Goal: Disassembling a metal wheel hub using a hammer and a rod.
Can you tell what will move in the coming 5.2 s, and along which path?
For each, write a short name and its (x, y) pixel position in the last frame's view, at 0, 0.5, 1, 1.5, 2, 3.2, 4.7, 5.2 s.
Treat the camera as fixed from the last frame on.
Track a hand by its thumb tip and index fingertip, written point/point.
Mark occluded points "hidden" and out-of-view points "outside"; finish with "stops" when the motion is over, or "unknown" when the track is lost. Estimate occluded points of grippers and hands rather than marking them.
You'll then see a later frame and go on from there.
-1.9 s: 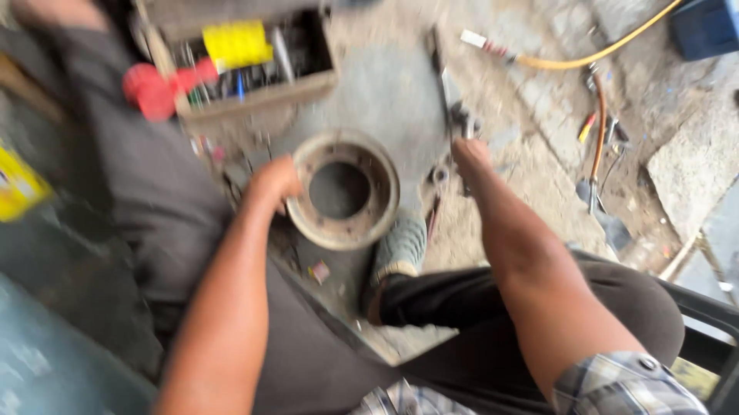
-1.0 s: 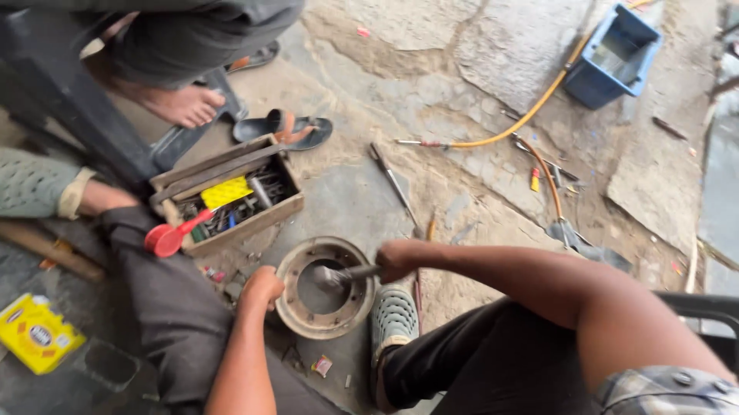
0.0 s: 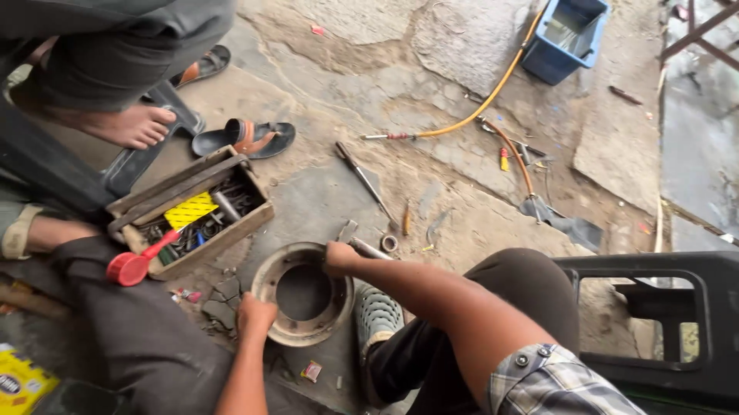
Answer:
beige metal wheel rim half: (303, 294) (280, 298) (273, 289) (274, 289) (276, 289) (262, 285) (270, 298) (241, 307)
hammer with metal handle: (365, 246) (365, 246) (365, 246) (365, 246) (365, 246) (376, 252) (340, 284) (344, 232)
left hand: (266, 304)/(253, 299) (255, 305)/(241, 294) (254, 301)/(246, 293) (254, 300)/(246, 292) (255, 299)/(247, 291) (260, 286)/(259, 278) (271, 281)/(265, 273) (240, 285)/(241, 275)
right hand: (325, 263)/(333, 259) (324, 261)/(322, 258) (325, 259)/(323, 254) (326, 257)/(324, 252) (324, 255)/(332, 254) (374, 247)/(369, 242) (334, 268)/(339, 280) (347, 241)/(357, 238)

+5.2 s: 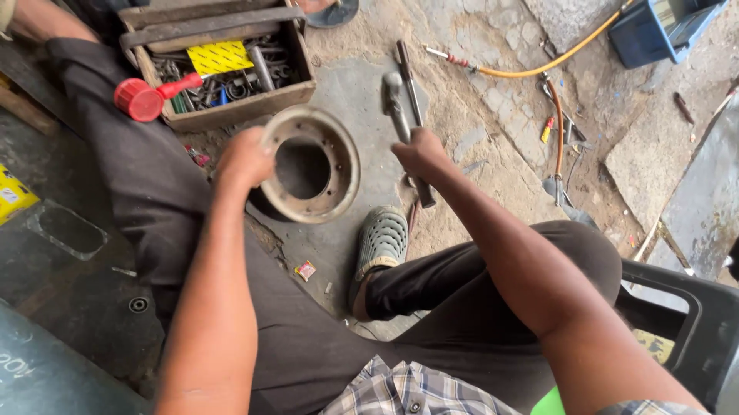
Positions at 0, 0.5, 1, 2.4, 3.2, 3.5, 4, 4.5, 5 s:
beige metal wheel rim half: (308, 164) (304, 173) (305, 168) (355, 106) stops
rusty wheel rim half with studs: (298, 175) hidden hidden (305, 171) (288, 152) (293, 146) (286, 155) (304, 156) (309, 160)
hammer with metal handle: (406, 138) (423, 167) (429, 148) (429, 148) (429, 148) (421, 162) (391, 175) (351, 194) (348, 169)
left hand: (274, 153)/(276, 143) (255, 174)/(251, 161) (263, 165)/(255, 155) (258, 163)/(263, 161) (274, 132)/(281, 131) (281, 122)/(296, 122) (285, 125)/(295, 124) (310, 136)/(315, 140) (314, 138)/(321, 140)
right hand: (394, 152)/(403, 154) (377, 161)/(375, 149) (348, 162)/(352, 155) (295, 189)/(305, 171) (419, 134)/(422, 135) (406, 161)/(413, 158) (369, 149)/(374, 168) (340, 150)/(338, 173) (354, 139)/(345, 145)

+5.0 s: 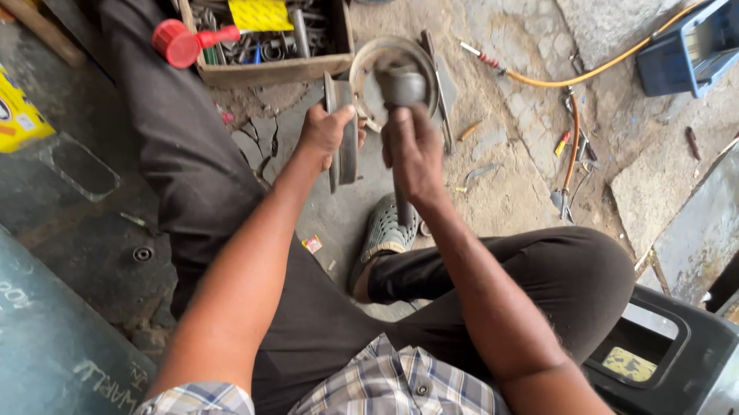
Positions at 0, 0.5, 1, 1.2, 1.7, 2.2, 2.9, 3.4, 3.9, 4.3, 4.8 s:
beige metal wheel rim half: (393, 83) (393, 83) (393, 83) (393, 83) (393, 83) (393, 83) (393, 83) (395, 64) (426, 96) (409, 157) (361, 168)
rusty wheel rim half with studs: (342, 131) (342, 131) (347, 138) (341, 146) (337, 158) (340, 170) (321, 165) (338, 175) stops
hammer with metal handle: (404, 138) (401, 149) (393, 170) (400, 160) (386, 171) (393, 172) (435, 198) (430, 211) stops
left hand: (351, 110)/(356, 113) (355, 114)/(360, 120) (358, 119)/(359, 123) (350, 113)/(356, 117) (340, 115)/(345, 121) (340, 119)/(345, 126) (309, 129)/(306, 126) (300, 112)/(297, 103) (315, 132)/(319, 125) (354, 122)/(366, 120) (332, 142)/(325, 150)
right hand: (402, 113)/(388, 118) (410, 110)/(392, 133) (396, 125)/(379, 148) (412, 112)/(392, 136) (380, 126)/(371, 153) (396, 126)/(381, 150) (421, 148)/(433, 143) (416, 94)/(413, 112) (464, 83)/(472, 98) (458, 139)/(467, 151) (409, 169)/(404, 170)

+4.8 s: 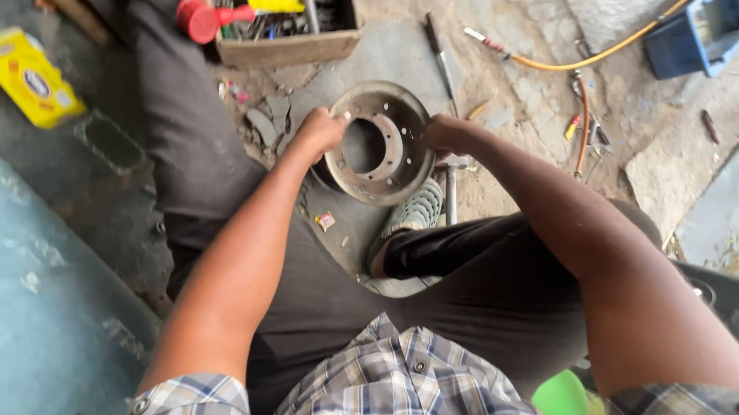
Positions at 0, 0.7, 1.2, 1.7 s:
left hand: (350, 116)/(342, 126) (329, 127)/(319, 118) (326, 127)/(317, 119) (317, 121)/(316, 117)
right hand: (427, 147)/(422, 149) (413, 147)/(415, 140) (410, 149)/(409, 147) (411, 156)/(409, 160)

